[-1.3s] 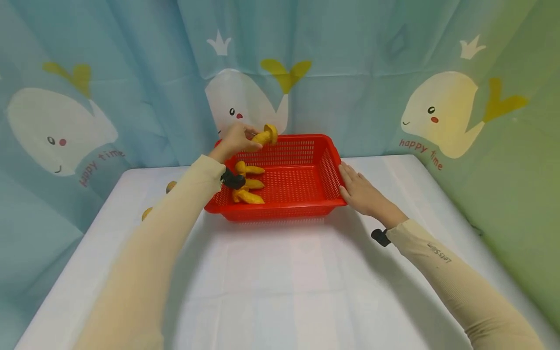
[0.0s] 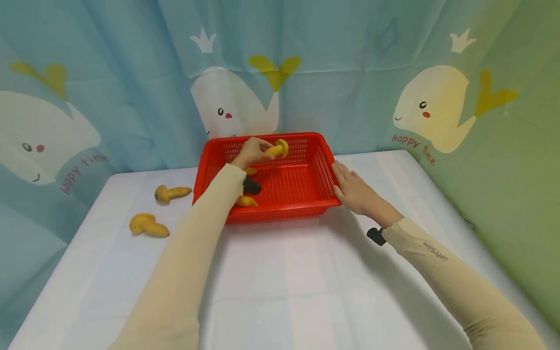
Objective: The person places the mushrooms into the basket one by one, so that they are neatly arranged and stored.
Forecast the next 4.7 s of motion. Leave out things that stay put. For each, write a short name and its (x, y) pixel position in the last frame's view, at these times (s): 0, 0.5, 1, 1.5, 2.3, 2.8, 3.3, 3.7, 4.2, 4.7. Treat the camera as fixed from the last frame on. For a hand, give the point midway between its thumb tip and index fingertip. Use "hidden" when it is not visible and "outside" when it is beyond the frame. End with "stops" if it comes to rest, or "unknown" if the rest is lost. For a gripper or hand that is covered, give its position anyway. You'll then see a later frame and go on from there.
yellow mushroom: (276, 150) (279, 155) (279, 157) (277, 165) stops
left hand: (273, 153) (275, 157) (275, 160) (275, 167) (272, 167) (272, 165) (269, 156) (267, 148) (266, 138) unknown

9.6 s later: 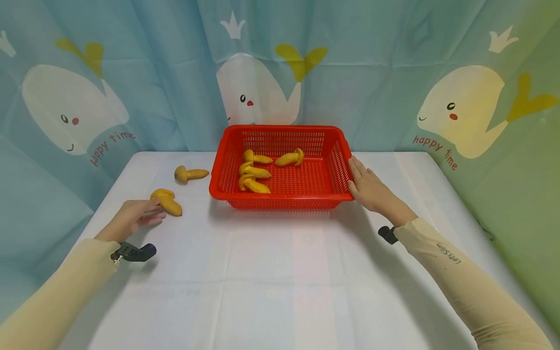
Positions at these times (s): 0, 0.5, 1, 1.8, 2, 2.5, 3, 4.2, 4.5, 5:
yellow mushroom: (167, 203) (169, 202) (171, 200) (168, 199) (163, 199) (151, 180) (146, 160) (141, 123) (159, 114) hidden
left hand: (155, 202) (159, 199) (168, 203) (162, 200) (160, 198) (152, 178) (147, 157) (139, 122) (163, 115) unknown

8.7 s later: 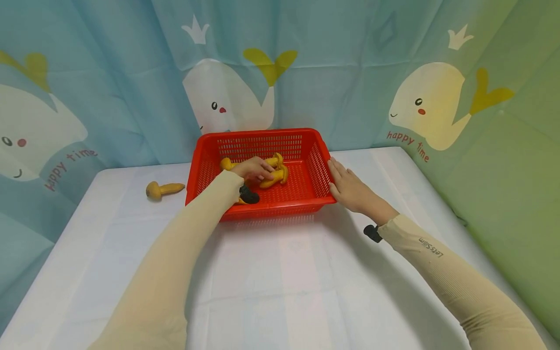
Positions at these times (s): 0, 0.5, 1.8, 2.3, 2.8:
left hand: (274, 175) (277, 176) (270, 167) (267, 154) (253, 143)

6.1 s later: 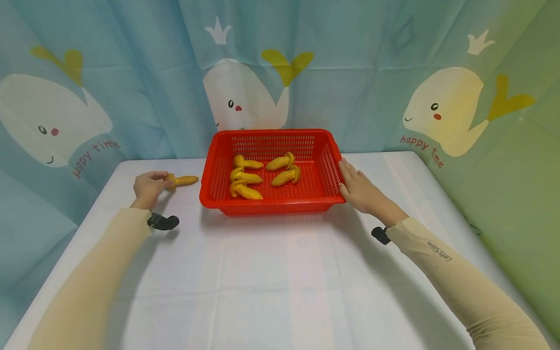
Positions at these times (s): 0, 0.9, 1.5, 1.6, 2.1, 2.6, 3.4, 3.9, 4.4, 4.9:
yellow mushroom with darker cap: (181, 181) (182, 183) (181, 184) (181, 183) (182, 182) (178, 177) (173, 179) (172, 178) (168, 175) (164, 174)
left hand: (168, 178) (171, 181) (183, 179) (184, 181) (185, 184) (179, 178) (170, 173) (170, 174) (168, 173) (162, 172)

